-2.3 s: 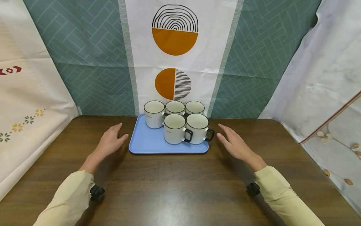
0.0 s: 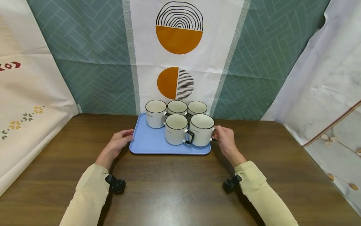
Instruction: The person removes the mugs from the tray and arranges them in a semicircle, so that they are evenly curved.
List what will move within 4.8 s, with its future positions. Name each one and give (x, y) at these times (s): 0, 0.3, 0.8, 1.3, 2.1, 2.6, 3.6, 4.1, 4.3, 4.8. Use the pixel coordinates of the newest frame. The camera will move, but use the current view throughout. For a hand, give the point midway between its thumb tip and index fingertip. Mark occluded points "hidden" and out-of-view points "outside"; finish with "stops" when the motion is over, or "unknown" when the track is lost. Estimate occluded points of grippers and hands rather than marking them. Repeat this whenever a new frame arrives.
white mug with black handle: (201, 130) (210, 123) (224, 113) (232, 117) stops
right hand: (216, 131) (226, 126) (242, 117) (246, 119) (238, 121) (243, 112) (194, 127) (181, 137) (179, 138) (184, 137)

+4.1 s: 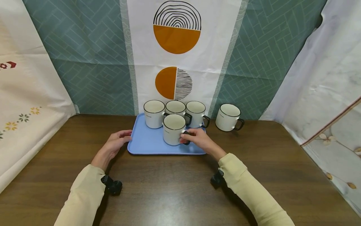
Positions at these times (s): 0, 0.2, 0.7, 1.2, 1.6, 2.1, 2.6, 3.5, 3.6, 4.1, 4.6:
white mug with black handle: (174, 129) (174, 129) (174, 130) (175, 132) (179, 129) (198, 107) (240, 90) (255, 116) (254, 118) (249, 123) (249, 123)
right hand: (179, 137) (178, 138) (182, 137) (185, 135) (191, 131) (211, 111) (252, 99) (265, 119) (264, 121) (259, 126) (257, 127)

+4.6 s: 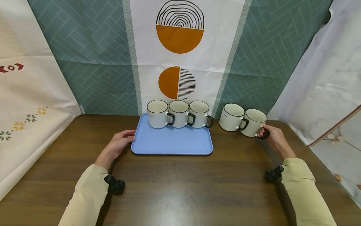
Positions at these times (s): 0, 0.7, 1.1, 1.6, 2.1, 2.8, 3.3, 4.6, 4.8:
white mug with black handle: (199, 114) (199, 114) (199, 114) (199, 114) (199, 114) (201, 115) (201, 115) (246, 101) (264, 101)
right hand: (262, 127) (270, 117) (245, 112) (216, 118) (208, 115) (204, 119) (205, 120) (260, 107) (280, 107)

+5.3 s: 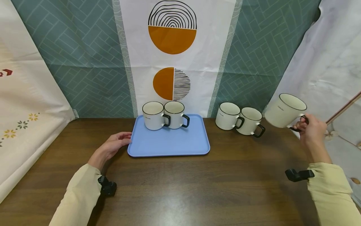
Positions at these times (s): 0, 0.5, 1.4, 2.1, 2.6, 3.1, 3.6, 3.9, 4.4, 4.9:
white mug with black handle: (285, 110) (280, 128) (269, 135) (265, 136) stops
right hand: (302, 116) (296, 132) (287, 141) (283, 141) (279, 136) (264, 112) (215, 110) (196, 112) (182, 114) (180, 118)

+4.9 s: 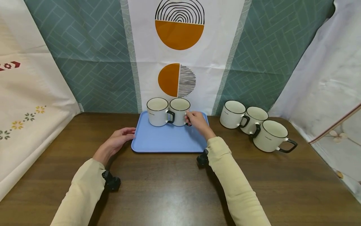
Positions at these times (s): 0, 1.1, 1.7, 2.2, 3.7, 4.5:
white mug with black handle: (179, 112) (186, 120) (205, 115) (227, 125) hidden (268, 153)
right hand: (184, 116) (196, 122) (215, 119) (242, 130) unknown

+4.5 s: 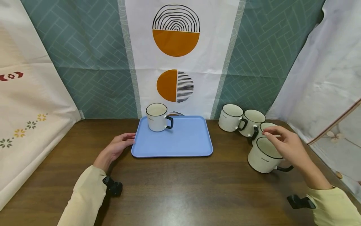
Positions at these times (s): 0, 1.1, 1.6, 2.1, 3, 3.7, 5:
white mug with black handle: (157, 117) (157, 117) (157, 117) (158, 119) (168, 117) (200, 137) (240, 166)
right hand: (263, 133) (180, 118) (165, 115) (165, 120) (178, 121) (215, 144) (259, 176)

